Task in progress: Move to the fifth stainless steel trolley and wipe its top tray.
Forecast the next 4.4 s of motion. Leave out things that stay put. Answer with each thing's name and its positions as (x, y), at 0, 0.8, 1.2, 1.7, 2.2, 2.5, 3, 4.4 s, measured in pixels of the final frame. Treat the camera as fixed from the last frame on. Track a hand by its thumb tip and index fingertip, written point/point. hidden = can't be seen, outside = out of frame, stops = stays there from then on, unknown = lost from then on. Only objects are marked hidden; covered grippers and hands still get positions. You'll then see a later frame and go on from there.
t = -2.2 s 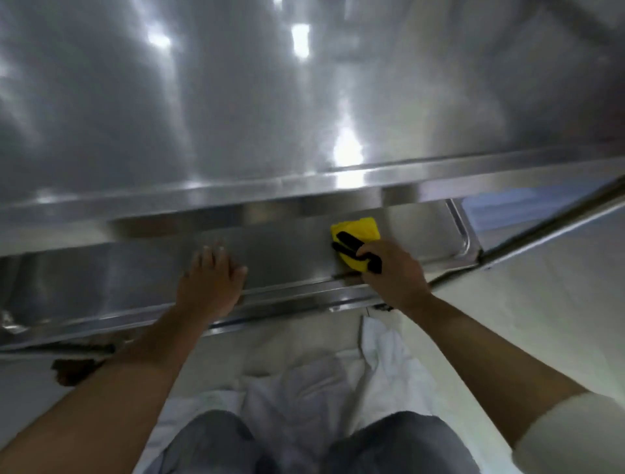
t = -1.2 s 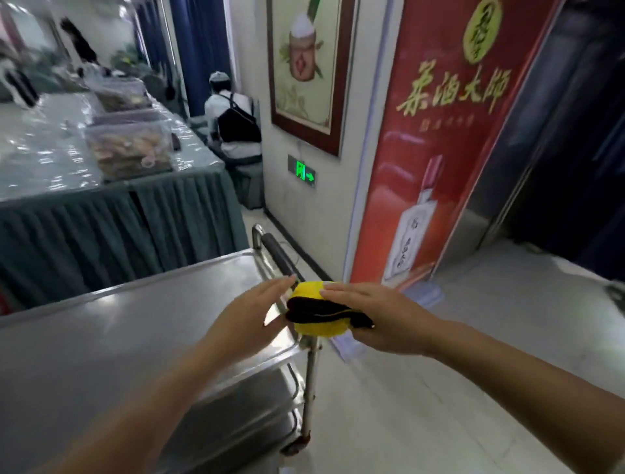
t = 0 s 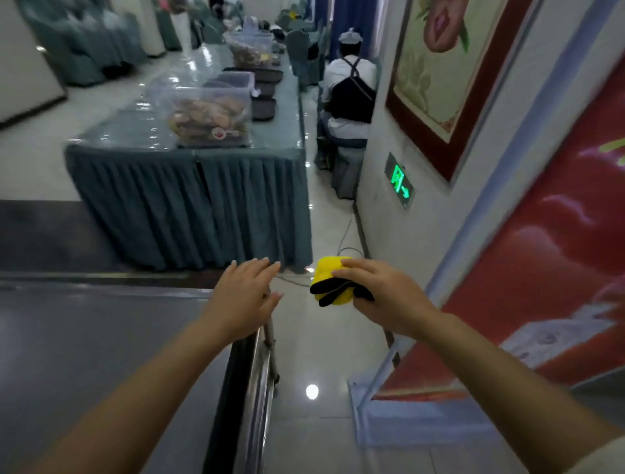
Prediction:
yellow and black cleaning cloth: (335, 281) (183, 232) (175, 199) (179, 174) (100, 182) (68, 204) (101, 235) (107, 385)
left hand: (282, 288)/(279, 256) (146, 282)/(122, 263) (142, 243)/(111, 237) (166, 211)/(136, 213) (102, 219)/(69, 225) (86, 233)/(52, 247) (145, 239)/(138, 258) (179, 364)/(185, 379)
right hand: (360, 297)/(336, 275) (205, 232)/(178, 220) (192, 199)/(170, 194) (192, 173)/(172, 171) (113, 177)/(92, 179) (78, 196)/(61, 202) (96, 230)/(97, 238) (125, 383)/(107, 399)

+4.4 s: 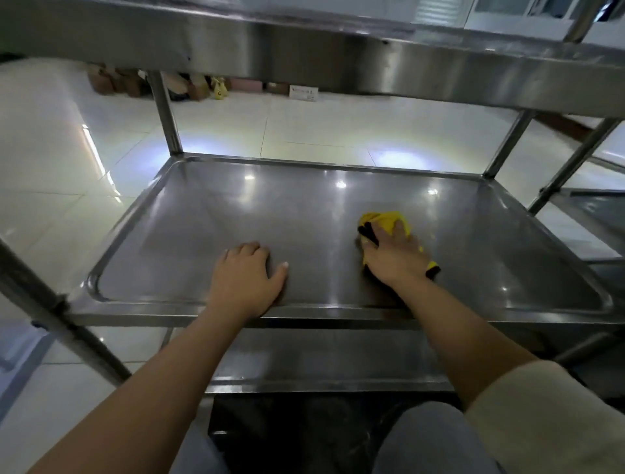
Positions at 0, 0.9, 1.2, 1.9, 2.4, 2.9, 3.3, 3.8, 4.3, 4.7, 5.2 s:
yellow and black cleaning cloth: (389, 236) (400, 250) (532, 253) (510, 257) (338, 244) (370, 232) (193, 248) (203, 203) (258, 262) (343, 237) (449, 255)
left hand: (283, 261)/(267, 250) (385, 275)/(364, 254) (386, 272)/(367, 249) (369, 282)/(344, 253) (294, 272)/(281, 265) (187, 268)/(181, 250) (157, 268)/(137, 246) (157, 268)/(129, 240) (175, 266)/(160, 255) (259, 268)/(254, 265) (323, 300)/(307, 256)
right hand: (363, 239)/(373, 223) (402, 271)/(395, 240) (528, 264)/(531, 242) (510, 273)/(511, 245) (325, 261)/(322, 234) (348, 237)/(359, 220) (201, 267)/(181, 245) (186, 215)/(186, 199) (282, 276)/(257, 251) (326, 248)/(329, 228) (451, 267)/(451, 240)

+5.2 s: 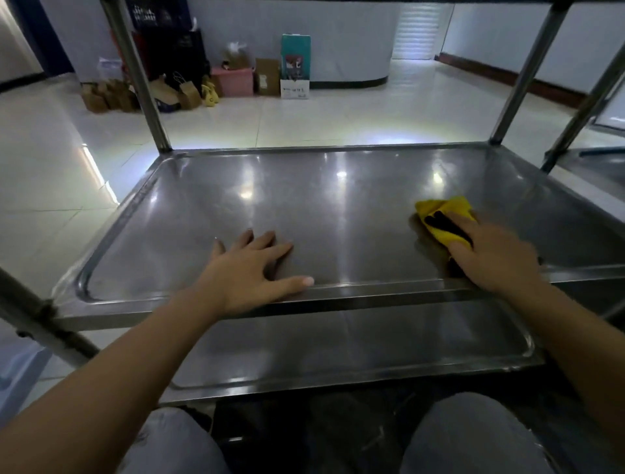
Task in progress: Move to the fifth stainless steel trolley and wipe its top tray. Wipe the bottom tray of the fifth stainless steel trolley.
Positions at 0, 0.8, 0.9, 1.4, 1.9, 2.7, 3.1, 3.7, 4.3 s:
yellow and black cleaning cloth: (446, 223) (409, 248) (423, 246) (230, 260) (149, 259) (350, 256) (530, 233) (450, 281) (350, 341)
left hand: (305, 279)/(290, 237) (312, 286)/(291, 226) (283, 288)/(268, 231) (222, 293)/(206, 260) (154, 292)/(119, 248) (345, 290)/(315, 252) (363, 277)/(333, 232) (342, 304)/(340, 270) (264, 333)/(266, 303)
right hand: (450, 236)/(448, 207) (436, 271)/(410, 239) (448, 271)/(424, 238) (235, 289)/(218, 253) (150, 284)/(131, 255) (366, 287)/(347, 248) (542, 257)/(534, 225) (488, 316)/(450, 270) (362, 361)/(343, 341)

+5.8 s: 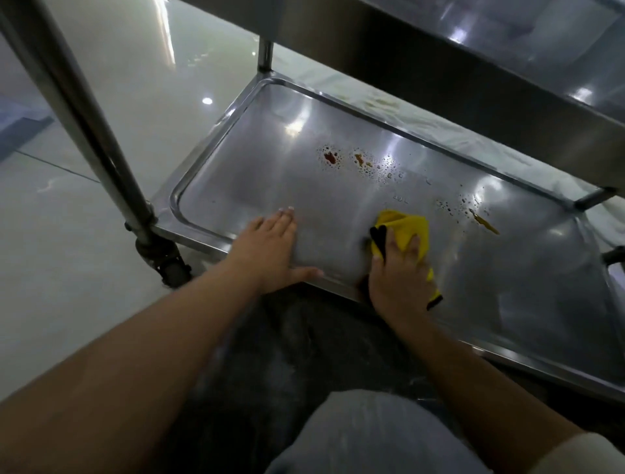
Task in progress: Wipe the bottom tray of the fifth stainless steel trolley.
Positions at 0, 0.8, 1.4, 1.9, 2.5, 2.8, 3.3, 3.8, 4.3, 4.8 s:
yellow and black cleaning cloth: (402, 241) (225, 167) (351, 229) (397, 253) (431, 232) (365, 209) (565, 308) (466, 268) (562, 319) (401, 248)
left hand: (325, 268)/(293, 210) (244, 229)/(149, 172) (247, 231)/(177, 177) (341, 239)/(319, 204) (390, 265)/(335, 202) (380, 268)/(328, 199) (397, 265)/(351, 200) (442, 295)/(388, 226) (417, 297)/(388, 237) (363, 280)/(342, 219)
right hand: (376, 254)/(395, 227) (237, 191)/(211, 161) (363, 260)/(346, 222) (410, 289)/(396, 249) (420, 254)/(420, 221) (366, 237)/(358, 205) (555, 329)/(571, 300) (457, 302)/(458, 264) (554, 340)/(559, 308) (425, 281)/(404, 251)

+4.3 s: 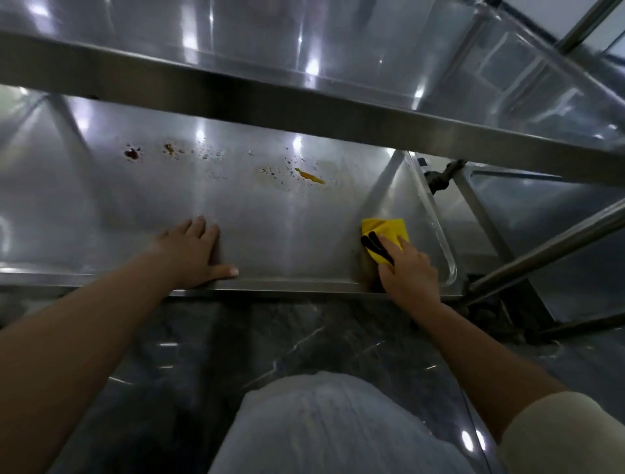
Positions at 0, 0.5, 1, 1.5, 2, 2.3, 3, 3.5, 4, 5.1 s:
yellow and black cleaning cloth: (385, 241) (177, 227) hidden hidden hidden hidden hidden hidden hidden outside
left hand: (239, 268)/(215, 220) (152, 272)/(123, 217) unknown
right hand: (383, 262)/(383, 233) (202, 252)/(188, 229) unknown

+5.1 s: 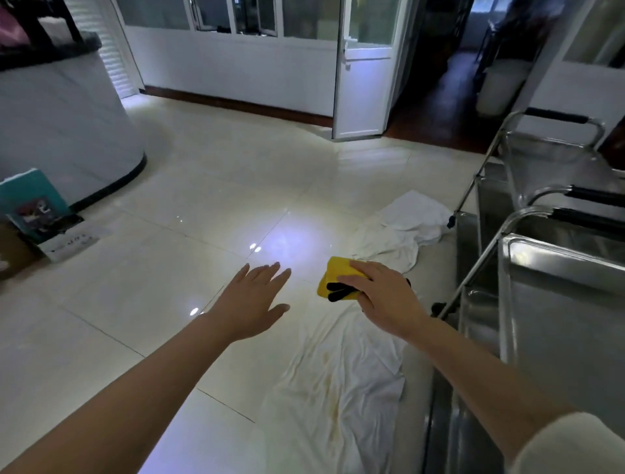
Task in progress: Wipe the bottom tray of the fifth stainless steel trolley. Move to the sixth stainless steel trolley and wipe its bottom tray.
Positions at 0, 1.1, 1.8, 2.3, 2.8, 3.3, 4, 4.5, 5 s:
yellow and black cleaning cloth: (341, 280) (498, 241) (462, 291) (434, 376) (437, 404) (441, 418) (443, 390) (453, 368) (458, 381)
left hand: (288, 300)/(288, 262) (460, 212)/(475, 206) (452, 252)/(468, 259) (432, 336)/(447, 341) (435, 358)/(450, 358) (436, 365)/(457, 357) (439, 359)/(459, 357) (440, 357)/(460, 349) (444, 350)/(461, 334)
right hand: (360, 291)/(340, 276) (494, 247)/(495, 239) (450, 296)/(462, 290) (422, 382)/(434, 377) (425, 409)/(438, 407) (428, 417)/(445, 422) (432, 388)/(447, 395) (442, 365)/(455, 369) (449, 376)/(461, 381)

